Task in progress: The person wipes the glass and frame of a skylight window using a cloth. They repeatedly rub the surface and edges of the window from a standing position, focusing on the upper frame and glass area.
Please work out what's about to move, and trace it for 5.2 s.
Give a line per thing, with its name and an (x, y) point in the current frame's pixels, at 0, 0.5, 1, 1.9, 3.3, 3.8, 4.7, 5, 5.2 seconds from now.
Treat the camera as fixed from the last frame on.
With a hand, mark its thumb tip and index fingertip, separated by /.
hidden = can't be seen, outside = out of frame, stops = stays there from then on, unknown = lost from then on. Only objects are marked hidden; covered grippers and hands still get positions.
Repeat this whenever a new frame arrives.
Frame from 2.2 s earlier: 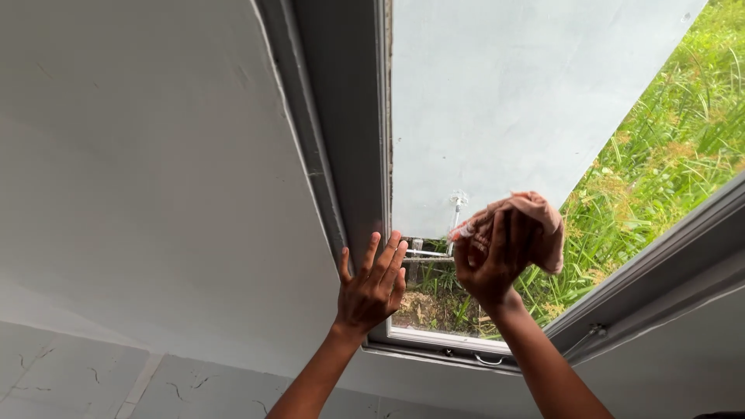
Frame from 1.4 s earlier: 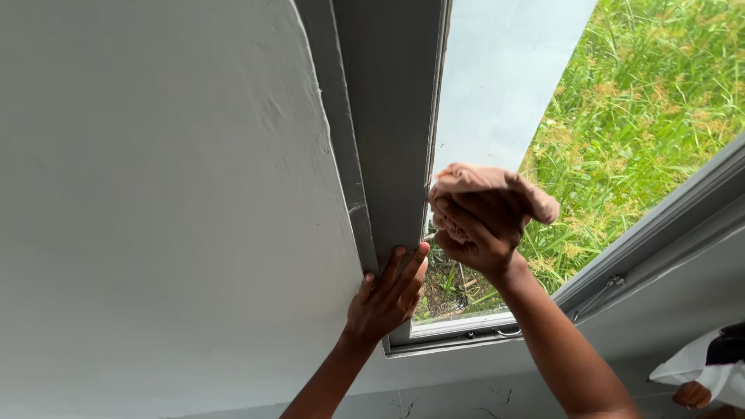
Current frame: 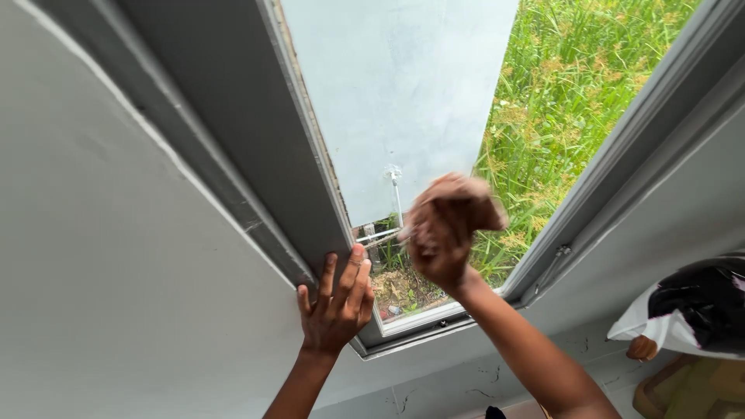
pink cleaning cloth: (452, 213) (435, 242) (474, 220) (569, 124) (559, 169) (529, 190) (454, 210) (422, 214) (403, 200)
left hand: (366, 278)/(366, 260) (432, 293)/(438, 275) (485, 262)/(483, 227) (595, 141)/(597, 104) (577, 184)/(585, 166) (510, 246)/(508, 216) (358, 268)/(363, 251) (361, 273)/(364, 254) (362, 274)/(363, 257)
right hand: (409, 228)/(420, 207) (422, 270)/(411, 255) (469, 252)/(463, 238) (565, 199)/(566, 181) (580, 210)/(578, 203) (506, 228)/(531, 184) (412, 235)/(429, 203) (382, 236)/(386, 210) (366, 218)/(357, 200)

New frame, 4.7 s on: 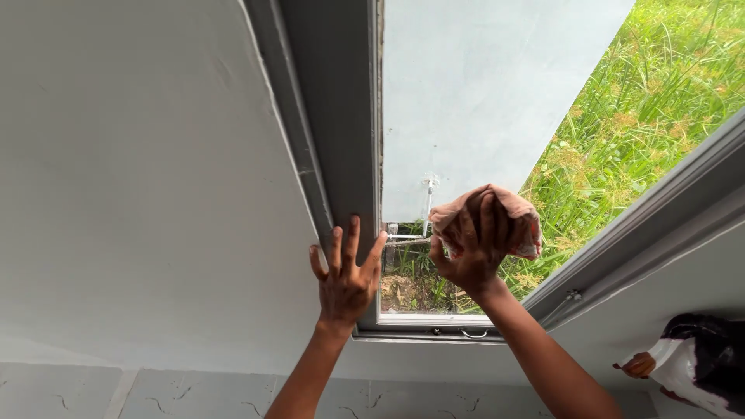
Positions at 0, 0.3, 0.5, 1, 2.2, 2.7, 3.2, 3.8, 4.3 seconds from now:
pink cleaning cloth: (487, 219) (453, 214) (439, 193) (432, 163) (429, 246) (439, 235) (462, 228) (518, 228) (581, 202)
left hand: (374, 252)/(384, 236) (376, 258)/(384, 240) (376, 260)/(383, 242) (366, 257)/(376, 237) (377, 271)/(377, 253) (441, 273)/(438, 239) (472, 268)/(474, 232) (547, 258)/(554, 225) (609, 233)/(631, 203)
right hand: (437, 234)/(464, 205) (407, 227)/(418, 201) (397, 203)/(393, 182) (392, 174)/(384, 152) (397, 258)/(401, 240) (439, 266)/(443, 246) (473, 260)/(480, 234) (600, 246)/(607, 245) (623, 228)/(646, 207)

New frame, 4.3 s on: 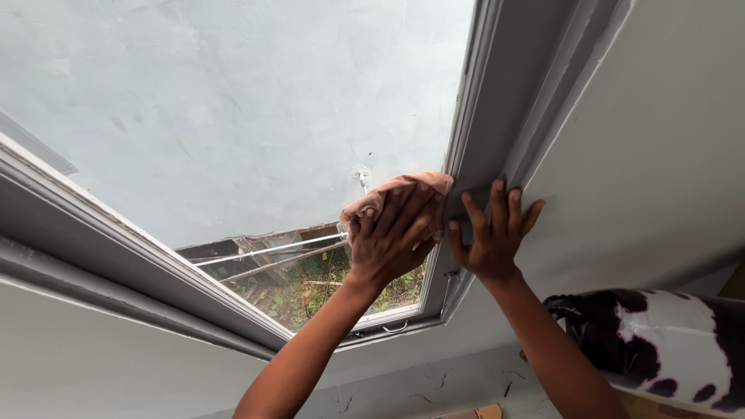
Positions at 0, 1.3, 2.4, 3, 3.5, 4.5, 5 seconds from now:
pink cleaning cloth: (396, 205) (397, 210) (325, 262) (292, 272) (265, 276) (186, 235) (223, 248)
left hand: (437, 228)/(437, 197) (443, 229)/(430, 196) (327, 289)/(315, 271) (225, 315)/(215, 298) (201, 312)/(196, 293) (197, 315)/(188, 297) (199, 319)/(187, 298)
right hand: (454, 219)/(466, 193) (453, 223)/(466, 194) (324, 296)/(325, 256) (269, 301)/(283, 263) (243, 297)/(245, 264) (167, 246)/(160, 203) (201, 269)/(202, 227)

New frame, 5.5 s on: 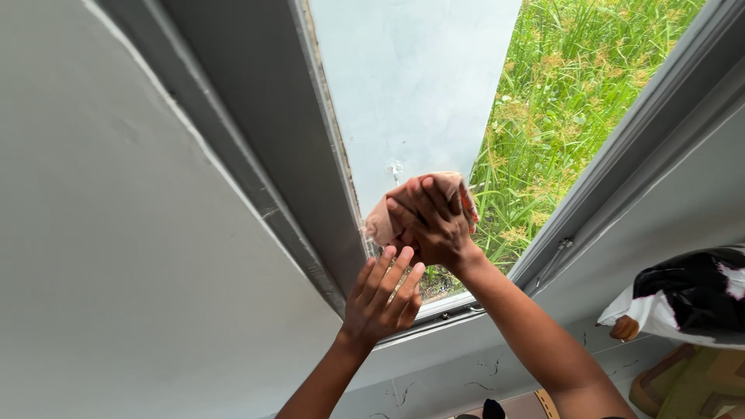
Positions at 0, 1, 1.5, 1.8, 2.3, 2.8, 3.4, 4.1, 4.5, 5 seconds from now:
pink cleaning cloth: (421, 209) (495, 175) (557, 142) (595, 113) (599, 109) (553, 169) (539, 193) (505, 207) (477, 209) (426, 174)
left hand: (415, 283)/(420, 264) (504, 219)/(505, 188) (569, 177)/(586, 139) (628, 133)/(637, 95) (634, 126)/(632, 87) (581, 183)/(583, 152) (553, 206)/(555, 193) (488, 241)/(487, 216) (402, 252)/(400, 235) (366, 257)/(368, 235)
right hand: (392, 232)/(390, 198) (486, 200)/(477, 167) (566, 168)/(571, 134) (603, 162)/(622, 140) (610, 162)/(617, 147) (613, 157)/(610, 158) (586, 206)/(580, 201) (474, 238)/(483, 205) (435, 228)/(450, 195) (385, 191)/(389, 161)

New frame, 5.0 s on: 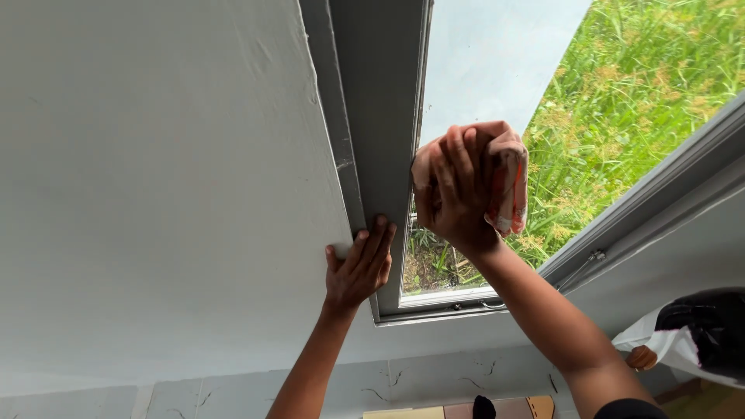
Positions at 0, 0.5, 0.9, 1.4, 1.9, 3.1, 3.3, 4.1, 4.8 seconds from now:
pink cleaning cloth: (471, 172) (472, 193) (462, 214) (465, 223) (516, 201) (654, 137) (652, 146) (588, 132) (492, 146)
left hand: (385, 245)/(393, 223) (375, 249)/(395, 226) (375, 250)/(391, 229) (377, 249)/(391, 230) (381, 248)/(397, 233) (560, 172)/(581, 129) (553, 178)/(577, 140) (482, 229)/(487, 203) (444, 255)/(446, 242)
right hand: (422, 181)/(436, 150) (429, 199)/(444, 168) (421, 223)/(438, 196) (424, 237)/(434, 211) (475, 215)/(478, 187) (604, 146)/(664, 105) (598, 148)/(652, 108) (522, 137)/(554, 91) (437, 158)/(461, 115)

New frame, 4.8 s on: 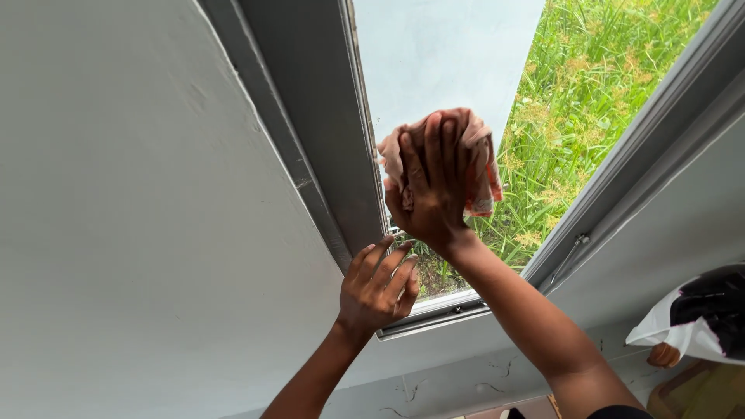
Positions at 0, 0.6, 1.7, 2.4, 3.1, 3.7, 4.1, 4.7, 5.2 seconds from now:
pink cleaning cloth: (440, 159) (448, 170) (429, 214) (414, 226) (444, 215) (545, 172) (593, 159) (578, 188) (590, 185)
left hand: (410, 270)/(411, 257) (412, 266)/(415, 257) (442, 264)/(431, 229) (447, 235)/(426, 210) (482, 216)/(450, 189) (581, 168)/(589, 147) (639, 141)/(647, 127) (617, 181)/(624, 163) (591, 209)/(606, 171)
right hand: (390, 177)/(406, 134) (408, 177)/(420, 140) (421, 238)/(427, 207) (654, 207)/(650, 211) (586, 210)/(612, 187) (586, 214)/(607, 188) (583, 214)/(603, 187) (590, 213)/(611, 184) (570, 233)/(607, 203)

